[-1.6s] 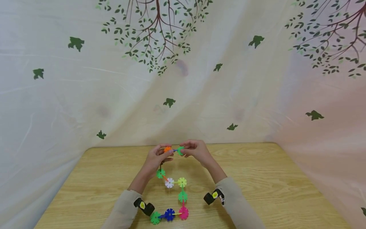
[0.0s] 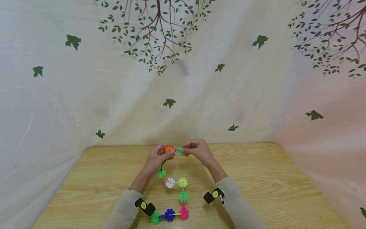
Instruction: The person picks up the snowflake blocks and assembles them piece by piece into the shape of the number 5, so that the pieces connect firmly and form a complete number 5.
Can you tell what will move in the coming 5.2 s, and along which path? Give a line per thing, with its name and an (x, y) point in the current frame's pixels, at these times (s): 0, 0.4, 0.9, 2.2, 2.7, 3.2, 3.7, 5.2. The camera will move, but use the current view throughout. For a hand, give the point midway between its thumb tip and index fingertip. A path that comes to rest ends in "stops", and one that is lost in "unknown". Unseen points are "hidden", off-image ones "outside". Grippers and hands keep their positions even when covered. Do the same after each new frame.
colorful snowflake block assembly: (170, 183) (171, 184) (171, 184) (172, 184) (177, 180) (181, 176) (185, 174) (184, 173)
left hand: (174, 149) (175, 150) (176, 150) (176, 151) (168, 155) (168, 184) (170, 196) (161, 179)
right hand: (182, 149) (182, 149) (182, 150) (182, 150) (189, 147) (195, 145) (200, 146) (208, 163)

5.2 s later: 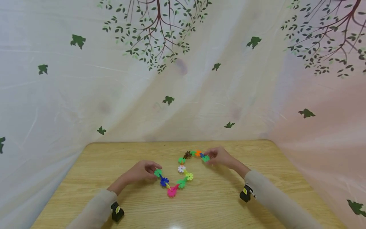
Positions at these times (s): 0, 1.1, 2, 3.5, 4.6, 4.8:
left hand: (160, 174) (159, 158) (159, 156) (154, 171) (158, 167) (160, 165)
right hand: (205, 159) (206, 176) (204, 180) (199, 156) (203, 168) (205, 171)

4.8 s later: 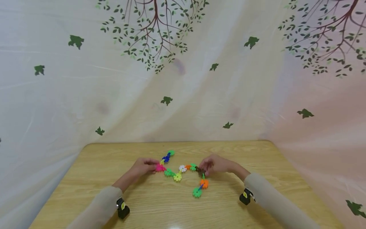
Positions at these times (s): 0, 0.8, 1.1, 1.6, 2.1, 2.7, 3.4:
left hand: (158, 166) (163, 160) (164, 158) (165, 154) stops
right hand: (203, 172) (198, 184) (195, 186) (191, 186) (190, 184) stops

